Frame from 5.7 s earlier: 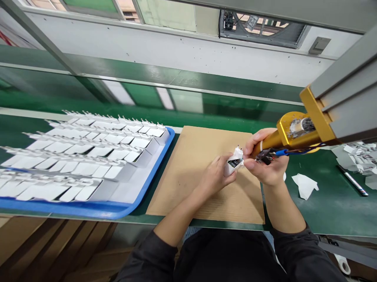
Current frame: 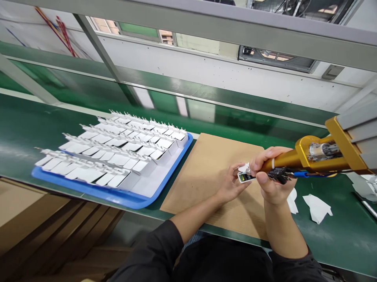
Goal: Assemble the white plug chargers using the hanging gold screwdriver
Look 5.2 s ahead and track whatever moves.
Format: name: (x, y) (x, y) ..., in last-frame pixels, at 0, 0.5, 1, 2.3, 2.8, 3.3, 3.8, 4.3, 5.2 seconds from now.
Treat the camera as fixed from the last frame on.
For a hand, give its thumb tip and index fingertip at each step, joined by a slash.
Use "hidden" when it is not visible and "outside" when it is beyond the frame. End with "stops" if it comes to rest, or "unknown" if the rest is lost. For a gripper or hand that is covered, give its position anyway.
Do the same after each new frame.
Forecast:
gold hanging screwdriver: (334, 150) (335, 150) (336, 150) (320, 137) (317, 119) (325, 120) stops
white plug charger: (246, 174) (246, 174) (246, 174) (231, 157) (238, 166) (240, 167) (238, 167) (239, 168) (185, 168)
left hand: (253, 182)/(244, 168) (253, 183)/(244, 168) (252, 183)/(244, 167) (234, 165)/(227, 149) (239, 175)/(237, 160) (235, 172)/(238, 164) (236, 172)/(238, 165) (237, 173)/(238, 167) (189, 174)/(190, 166)
right hand: (253, 172)/(266, 158) (253, 172)/(267, 158) (256, 172)/(268, 158) (273, 166)/(277, 147) (274, 145)/(289, 128) (274, 159)/(273, 164) (243, 168)/(236, 165) (243, 169)/(237, 169) (258, 164)/(251, 154)

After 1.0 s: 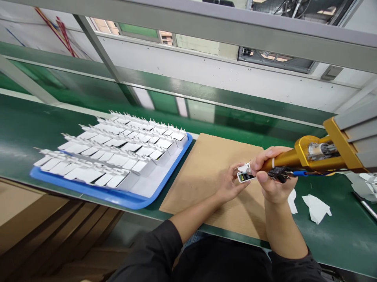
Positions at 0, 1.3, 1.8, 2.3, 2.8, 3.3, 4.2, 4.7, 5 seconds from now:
gold hanging screwdriver: (333, 150) (318, 137) (316, 120) (324, 121) stops
white plug charger: (245, 174) (230, 157) (237, 166) (238, 167) (237, 168) (237, 168) (185, 168) (126, 186) (129, 184)
left hand: (251, 183)/(243, 167) (233, 166)/(227, 149) (238, 175)/(237, 160) (234, 173)/(237, 165) (235, 172)/(237, 165) (236, 173)/(238, 168) (189, 174)/(189, 166) (135, 185)/(134, 180) (133, 185)/(129, 181)
right hand: (254, 172)/(266, 158) (271, 166)/(275, 147) (273, 146)/(288, 128) (273, 159)/(272, 164) (242, 169)/(235, 166) (242, 170)/(237, 169) (257, 164)/(251, 155) (260, 165)/(255, 156) (278, 159)/(273, 153)

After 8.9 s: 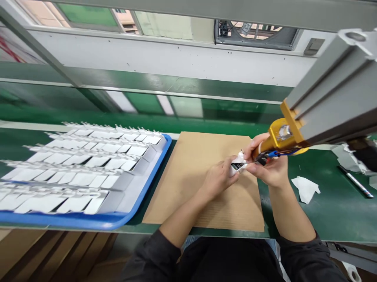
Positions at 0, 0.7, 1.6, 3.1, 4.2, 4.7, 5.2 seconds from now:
gold hanging screwdriver: (292, 128) (249, 142) (265, 139) (275, 142) hidden hidden hidden
white plug charger: (237, 164) (240, 164) (241, 164) (240, 163) (230, 158) stops
left hand: (238, 173)/(236, 159) (242, 174)/(239, 157) (241, 174)/(239, 158) (241, 174)/(238, 156) (239, 166)/(226, 144) (239, 166)/(222, 142) (241, 164)/(214, 144)
right hand: (242, 172)/(253, 149) (249, 170)/(257, 148) (245, 169)/(258, 155) (248, 171)/(259, 154) (223, 163)/(236, 147) (223, 165)/(236, 147) (221, 168)/(235, 148)

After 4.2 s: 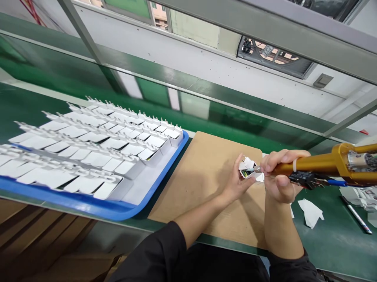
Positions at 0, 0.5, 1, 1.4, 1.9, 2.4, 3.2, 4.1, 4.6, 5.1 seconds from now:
white plug charger: (247, 168) (248, 169) (248, 168) (249, 168) (249, 168) (249, 169) (250, 169) (249, 169) (249, 169) (240, 162)
left hand: (257, 178)/(242, 154) (258, 179)/(239, 151) (259, 177)/(231, 151) (259, 177)/(232, 151) (259, 177)/(234, 151) (259, 178)/(234, 152) (260, 179)/(235, 152) (259, 179)/(236, 153) (258, 179)/(238, 153) (243, 170)/(241, 156)
right hand: (275, 177)/(283, 163) (276, 179)/(285, 163) (273, 180)/(284, 164) (274, 179)/(284, 165) (274, 176)/(284, 165) (274, 175)/(283, 165) (274, 175)/(284, 165) (277, 174)/(285, 164) (277, 180)/(285, 163) (289, 188)/(290, 166)

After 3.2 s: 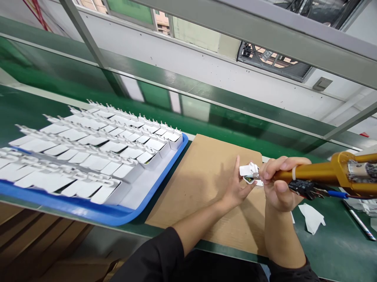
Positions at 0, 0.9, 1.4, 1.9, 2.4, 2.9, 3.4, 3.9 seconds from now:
gold hanging screwdriver: hidden hidden hidden hidden (348, 149) (346, 139) stops
white plug charger: (249, 173) (249, 173) (249, 173) (239, 165) (239, 169) stops
left hand: (259, 183)/(235, 155) (258, 183)/(235, 156) (258, 183)/(237, 156) (243, 174)/(240, 160) (242, 176)/(240, 164) (240, 177)/(239, 168) stops
right hand: (273, 181)/(283, 171) (276, 180)/(284, 170) (276, 186)/(284, 169) (288, 195)/(290, 171) (286, 158)/(297, 150) (291, 168)/(296, 167) (245, 170)/(237, 166) (245, 171)/(237, 169)

